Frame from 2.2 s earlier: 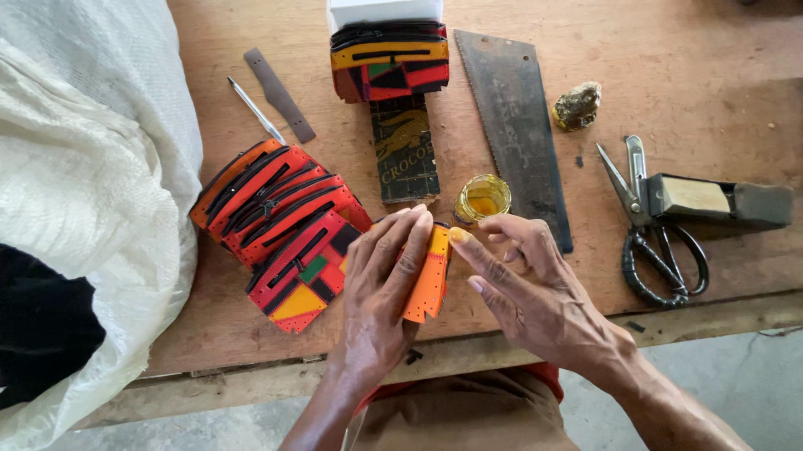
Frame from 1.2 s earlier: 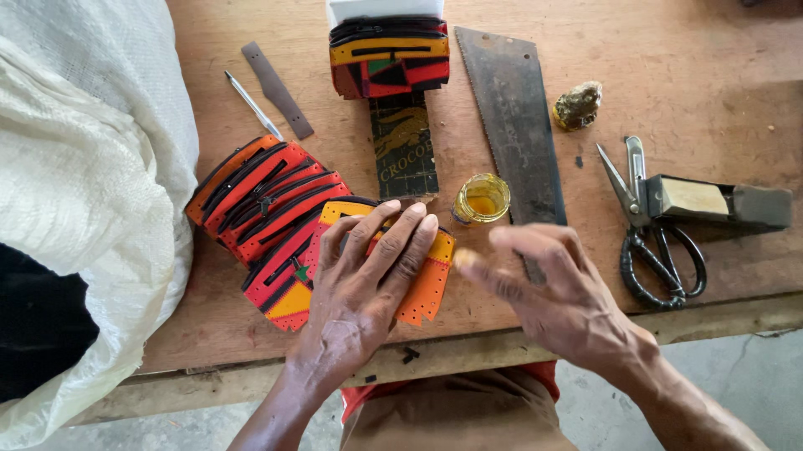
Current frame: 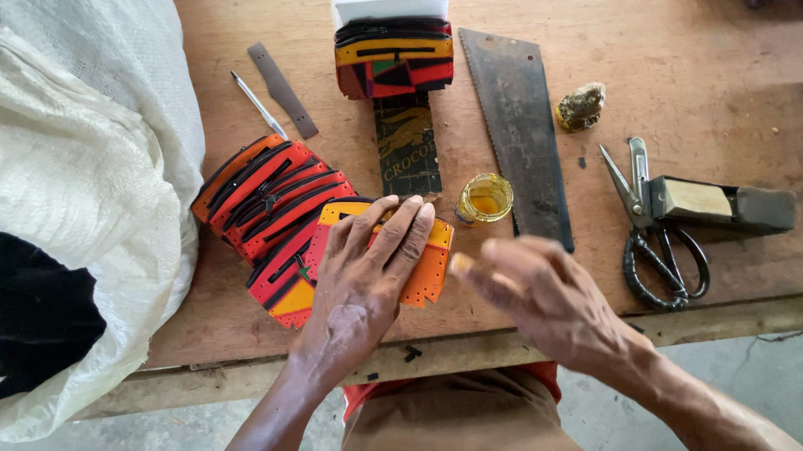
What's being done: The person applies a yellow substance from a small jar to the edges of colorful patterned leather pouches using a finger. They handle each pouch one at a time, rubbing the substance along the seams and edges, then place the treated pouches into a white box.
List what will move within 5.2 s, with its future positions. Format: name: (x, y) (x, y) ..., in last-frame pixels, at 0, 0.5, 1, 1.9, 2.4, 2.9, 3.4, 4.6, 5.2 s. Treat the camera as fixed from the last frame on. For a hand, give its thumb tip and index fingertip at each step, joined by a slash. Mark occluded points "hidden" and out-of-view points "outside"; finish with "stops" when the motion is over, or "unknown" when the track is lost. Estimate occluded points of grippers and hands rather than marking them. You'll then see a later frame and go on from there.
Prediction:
colorful patchwork leather pouch: (383, 252) (378, 250) (377, 248) (382, 252) (395, 271) (392, 314) (384, 298) (384, 299) (383, 292)
left hand: (399, 265)/(424, 204) (392, 262)/(417, 199) (393, 259)/(414, 192) (399, 263)/(424, 199) (404, 268)/(401, 244) (422, 292)/(414, 268) (429, 295)/(429, 273) (439, 301)/(442, 281) (438, 294)/(437, 274)
right hand: (500, 299)/(460, 274) (486, 306)/(446, 280) (496, 304)/(446, 269) (480, 286)/(462, 234) (506, 253)/(499, 202) (501, 249)/(474, 204) (530, 242)/(542, 206) (491, 330)/(458, 270) (497, 303)/(463, 269)

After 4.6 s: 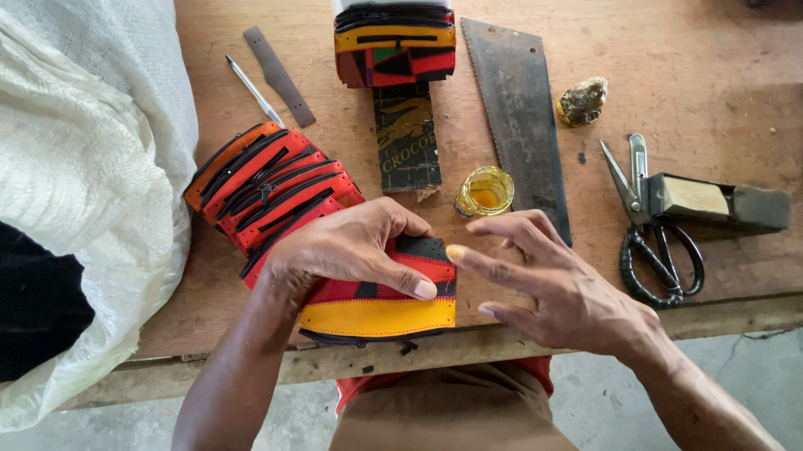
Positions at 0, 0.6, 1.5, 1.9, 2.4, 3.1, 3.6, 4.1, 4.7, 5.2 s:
colorful patchwork leather pouch: (379, 291) (378, 283) (371, 275) (368, 272) (366, 267) (372, 281) (372, 276) (371, 274) (412, 266) (421, 311)
left hand: (434, 293)/(438, 274) (433, 285)/(432, 267) (423, 275)/(430, 257) (421, 269)/(423, 252) (418, 265)/(420, 249) (430, 282)/(432, 258) (427, 279)/(428, 258) (423, 273)/(426, 252) (422, 246)/(429, 229) (414, 290)/(469, 283)
right hand: (486, 323)/(454, 263) (493, 296)/(459, 262) (498, 288)/(456, 264) (493, 294)/(452, 276) (482, 310)/(454, 296) (475, 276)/(443, 234) (486, 271)/(447, 260) (491, 262)/(447, 251) (471, 300)/(505, 196) (459, 283)/(484, 183)

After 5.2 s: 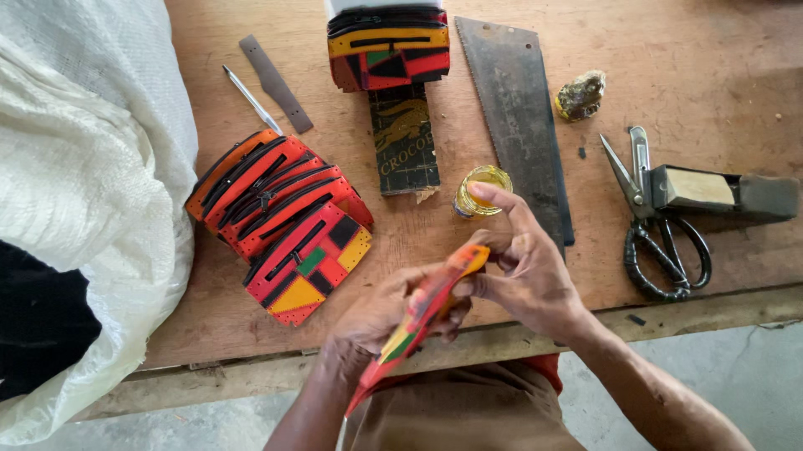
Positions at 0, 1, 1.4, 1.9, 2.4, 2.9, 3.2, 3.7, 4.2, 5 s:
colorful patchwork leather pouch: (420, 313) (412, 298) (419, 289) (421, 288) (417, 261) (429, 279) (424, 270) (415, 301) (417, 303) (410, 280)
left hand: (412, 292)/(468, 284) (415, 277)/(420, 254) (425, 277)/(427, 256) (429, 279)/(430, 255) (424, 271)/(420, 246) (419, 290)/(429, 247) (416, 270)/(417, 236) (406, 294)/(401, 255) (415, 299)/(412, 244) (401, 285)/(406, 235)
right hand: (457, 284)/(479, 182) (516, 231)/(532, 187) (476, 326)/(472, 230) (470, 310)/(467, 248) (472, 336)/(470, 225) (530, 390)/(464, 236) (589, 343)/(480, 227) (512, 248)/(491, 191) (506, 235)/(482, 190) (486, 324)/(486, 208)

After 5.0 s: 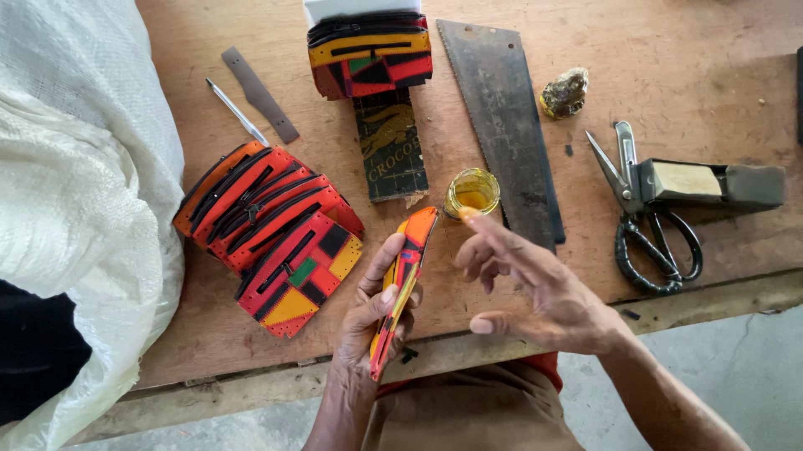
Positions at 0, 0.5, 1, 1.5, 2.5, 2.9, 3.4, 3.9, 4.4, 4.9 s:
left hand: (393, 292)/(397, 241) (399, 292)/(401, 242) (398, 293)/(398, 241) (397, 295)/(395, 242) (394, 299)/(394, 243) (386, 283)/(381, 231) (394, 284)/(394, 249) (396, 290)/(397, 241) stops
right hand: (478, 329)/(473, 213) (468, 328)/(450, 218) (460, 316)/(451, 222) (458, 304)/(455, 234) (450, 323)/(437, 218) (467, 316)/(448, 261) (487, 239)/(457, 198) (520, 241)/(526, 192) (478, 337)/(465, 217) (468, 351)/(431, 273)

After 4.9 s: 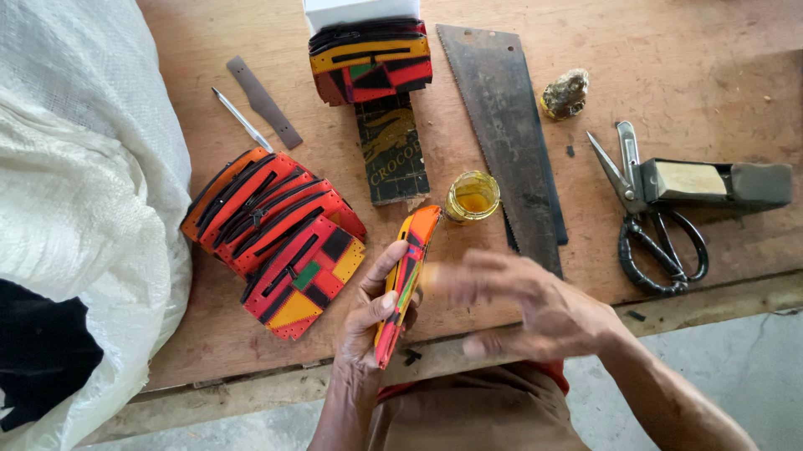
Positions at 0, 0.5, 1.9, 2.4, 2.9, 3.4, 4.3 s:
colorful patchwork leather pouch: (405, 282) (405, 271) (397, 263) (384, 265) (389, 248) (402, 233) (396, 229)
left hand: (393, 303)/(401, 249) (393, 294)/(397, 238) (391, 290)/(385, 229) (374, 289)/(370, 252) (374, 292)/(378, 238) (389, 276)/(389, 223) (387, 269)/(383, 221)
right hand: (467, 353)/(429, 276) (456, 346)/(426, 253) (434, 329)/(409, 250) (504, 256)/(489, 207) (505, 253)/(498, 209) (457, 349)/(426, 254) (470, 311)/(412, 291)

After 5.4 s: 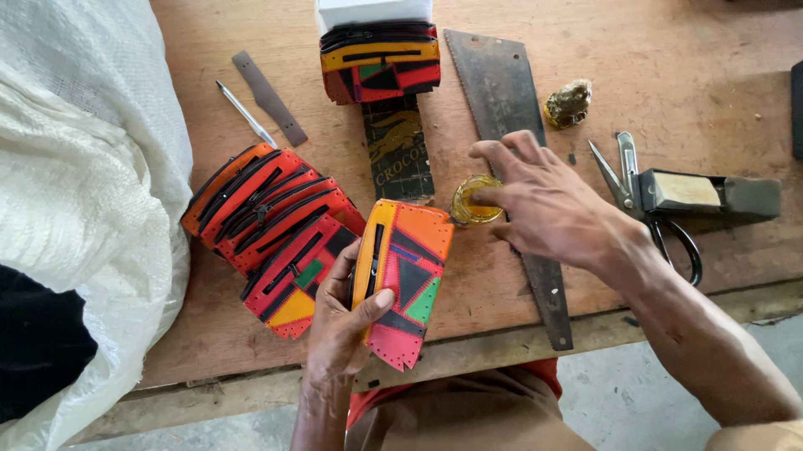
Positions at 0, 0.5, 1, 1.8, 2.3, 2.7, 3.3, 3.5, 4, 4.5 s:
colorful patchwork leather pouch: (400, 279) (392, 271) (403, 277) (401, 269) (396, 261) (393, 244) (388, 234) (381, 230) (351, 263) (373, 300)
left hand: (393, 292)/(373, 234) (383, 280)/(365, 225) (391, 287)/(372, 225) (389, 279)/(367, 215) (390, 272)/(365, 209) (388, 256)/(360, 196) (385, 244)/(359, 188) (378, 239)/(357, 192) (335, 271)/(314, 258) (360, 337)/(355, 315)
right hand: (490, 245)/(465, 201) (529, 237)/(536, 202) (492, 316)/(472, 225) (487, 358)/(447, 303) (478, 352)/(444, 304) (478, 333)/(435, 299) (466, 325)/(431, 289) (473, 339)/(432, 315) (490, 258)/(475, 210) (514, 254)/(512, 211)

